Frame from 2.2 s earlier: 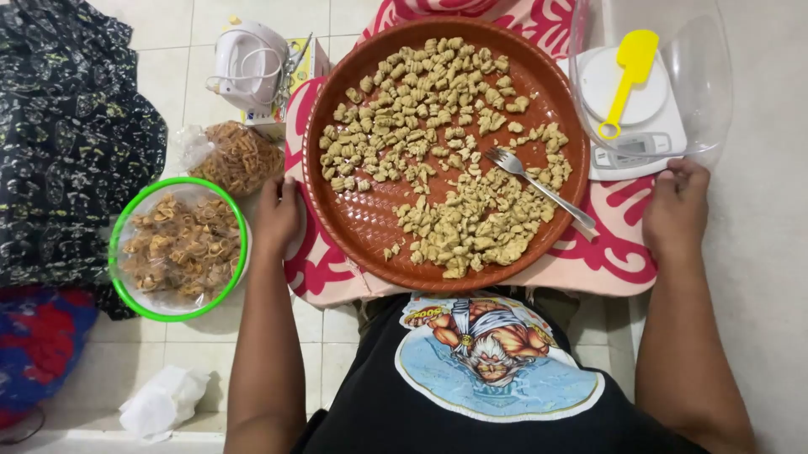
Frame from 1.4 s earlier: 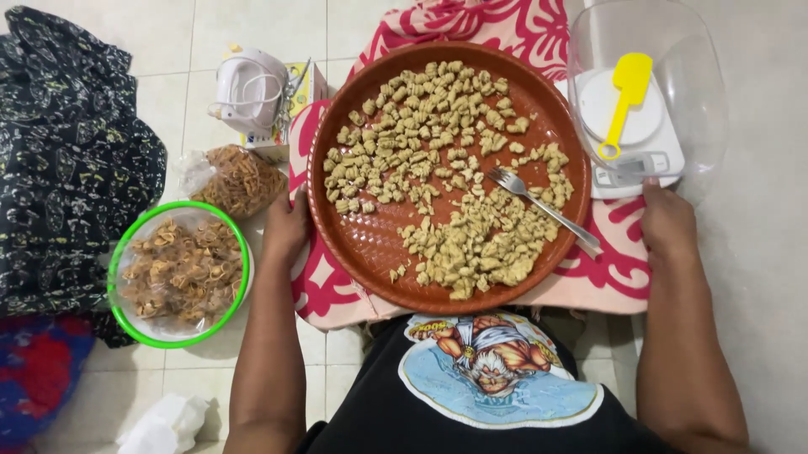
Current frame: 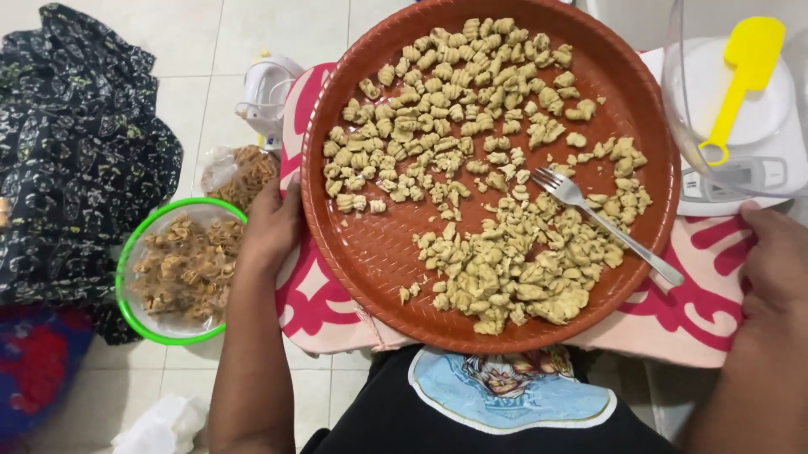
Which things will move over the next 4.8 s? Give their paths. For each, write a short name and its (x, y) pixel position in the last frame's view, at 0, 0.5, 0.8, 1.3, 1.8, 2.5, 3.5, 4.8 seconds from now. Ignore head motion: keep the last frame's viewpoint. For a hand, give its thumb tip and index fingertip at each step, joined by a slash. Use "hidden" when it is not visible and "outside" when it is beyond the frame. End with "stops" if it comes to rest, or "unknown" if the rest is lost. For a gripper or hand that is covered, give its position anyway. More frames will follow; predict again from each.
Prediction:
round brown tray of dough pieces: (490, 173) (486, 172) (487, 182) (490, 181) (489, 182) (489, 179) (491, 183) (493, 193)
metal fork: (603, 223) (555, 253) (558, 257) (561, 258) (561, 257) (561, 257) (557, 258) (561, 270)
white digital kitchen scale: (732, 129) (726, 127) (724, 132) (740, 128) (738, 128) (748, 136) (741, 147) (750, 153)
clear plastic bowl: (747, 88) (739, 86) (751, 81) (781, 71) (789, 67) (805, 80) (785, 104) (797, 122)
yellow spatula: (742, 81) (739, 80) (738, 83) (753, 78) (753, 77) (760, 88) (744, 101) (746, 111)
left hand: (297, 183)/(307, 188) (295, 177)/(298, 177) (296, 189)/(296, 189) (300, 187)/(298, 187) (302, 185)/(299, 186) (309, 185)/(305, 195) (322, 185)/(319, 207) (337, 207)/(325, 209)
right hand: (764, 209)/(747, 212) (757, 212)/(739, 212) (761, 212)/(745, 215) (772, 216)/(752, 215) (770, 214)/(758, 213) (769, 225)/(751, 223) (778, 240)/(744, 232) (769, 270)/(784, 249)

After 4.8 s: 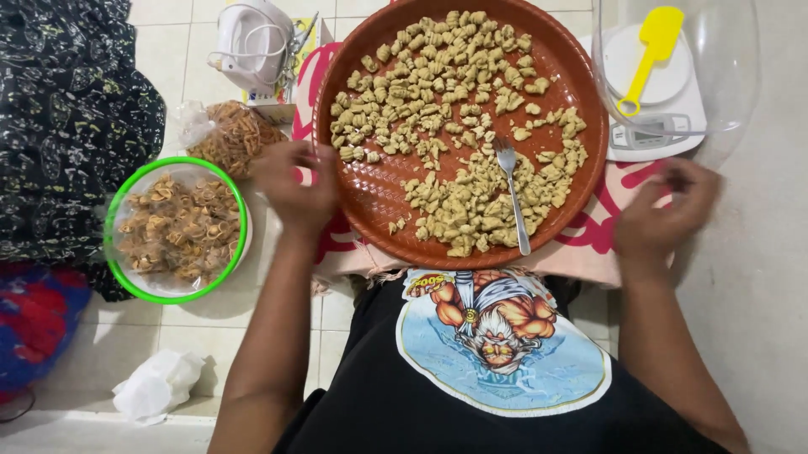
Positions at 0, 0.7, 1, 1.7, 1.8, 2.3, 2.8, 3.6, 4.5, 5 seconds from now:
metal fork: (514, 194) (514, 194) (514, 194) (524, 187) (533, 176) (608, 130) (571, 103) (536, 109) (580, 121) (595, 128)
left hand: (324, 146)/(315, 147) (474, 199)/(480, 189) (446, 159)/(450, 151) (429, 144)/(430, 137) (429, 144)/(430, 138) (442, 154)/(443, 148) (446, 160)/(448, 152) (450, 166)/(451, 157) (482, 159)/(479, 111) (472, 152)/(476, 133)
right hand: (659, 182)/(669, 165) (490, 180)/(474, 176) (538, 178)/(514, 169) (526, 177)/(523, 172) (537, 162)/(532, 155) (598, 127)/(585, 123) (569, 99)/(563, 75) (530, 108)/(530, 106) (614, 111)/(594, 108) (615, 119)/(599, 113)

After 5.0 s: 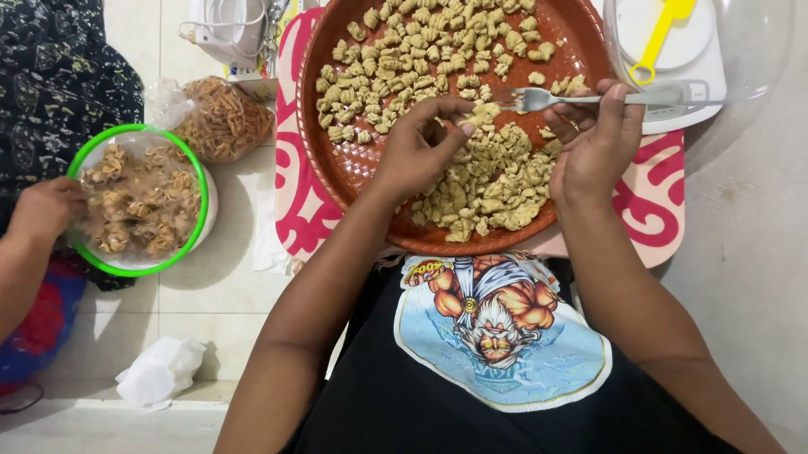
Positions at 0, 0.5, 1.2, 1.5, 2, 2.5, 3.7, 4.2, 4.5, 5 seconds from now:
metal fork: (600, 100) (567, 110) (505, 144) (505, 138) (507, 134) (497, 146) (498, 156) (501, 149) (499, 146) (512, 149)
small beige dough piece: (480, 116) (463, 108) (473, 126) (481, 128) (479, 122) (480, 129) (482, 138) (492, 145) (490, 138) (482, 124)
left hand: (469, 129)/(472, 108) (449, 109)/(462, 91) (456, 129)/(461, 114) (467, 128)/(471, 111) (461, 127)/(470, 110) (470, 136)/(471, 120) (470, 139)/(480, 132) (475, 148)/(482, 142) (482, 149)/(488, 136) (465, 128)/(471, 113)
right hand: (622, 89)/(605, 84) (579, 124)/(548, 114) (489, 129)/(486, 114) (495, 131)/(492, 122) (495, 122)/(494, 110) (486, 132)/(478, 118) (480, 142)/(495, 160) (501, 131)/(486, 139) (499, 129)/(483, 132) (495, 127)/(495, 112)

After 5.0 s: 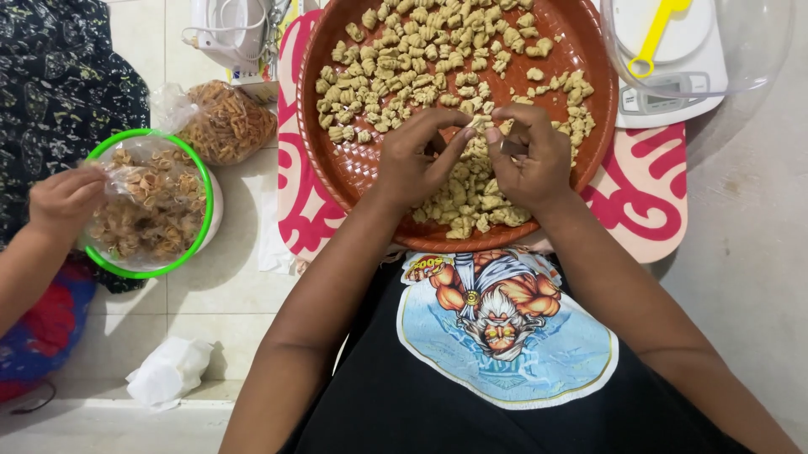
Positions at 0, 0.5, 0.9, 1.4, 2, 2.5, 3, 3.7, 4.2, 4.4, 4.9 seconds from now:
left hand: (464, 127)/(469, 113) (469, 132)/(476, 126) (467, 131)/(478, 125) (467, 128)/(469, 118) (466, 127)/(473, 126) (469, 129)/(476, 127) (467, 132)/(481, 119) (466, 133)/(474, 128) stops
right hand: (494, 126)/(494, 111) (488, 131)/(485, 124) (493, 135)/(487, 129) (491, 130)/(483, 122) (495, 126)/(481, 129) (495, 129)/(482, 137) (500, 124)/(484, 141) (493, 130)/(480, 140) (493, 132)/(478, 142) (490, 134)/(479, 139) (486, 139)/(485, 134)

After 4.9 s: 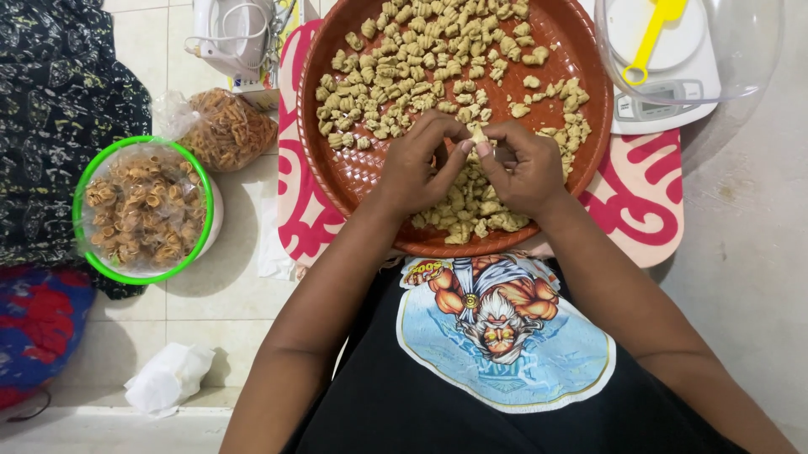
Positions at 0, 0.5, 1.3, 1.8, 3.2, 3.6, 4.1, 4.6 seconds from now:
metal fork: (504, 153) (506, 150) (497, 159) (493, 158) (499, 172) (489, 169) (486, 168) (477, 172)
right hand: (482, 144)/(481, 140) (485, 137)/(481, 129) (478, 140)/(475, 134) (481, 136)/(475, 130) (480, 136)/(474, 122) (484, 134)/(470, 121) (488, 138)/(476, 136) (484, 142)/(473, 137)

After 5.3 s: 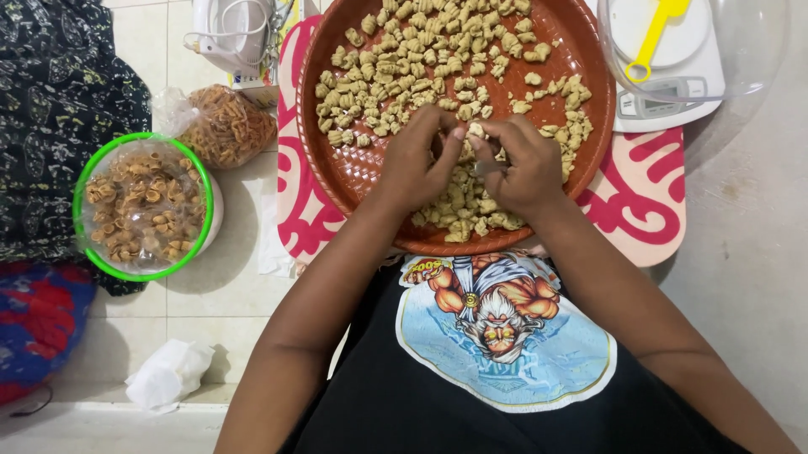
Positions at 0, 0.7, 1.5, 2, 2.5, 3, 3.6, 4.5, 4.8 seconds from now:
left hand: (456, 131)/(455, 133) (461, 125)/(471, 116) (461, 127)/(466, 117) (463, 129)/(473, 122) (455, 123)/(464, 120) (463, 131)/(472, 120) (467, 130)/(475, 110) (467, 140)/(471, 129) (466, 134)/(473, 124)
right hand: (476, 135)/(476, 127) (475, 134)/(478, 127) (487, 126)/(479, 118) (487, 130)/(481, 129) (489, 129)/(481, 130) (491, 129)/(491, 126) (486, 128)/(483, 129) (497, 138)/(483, 147) (494, 133)/(483, 144)

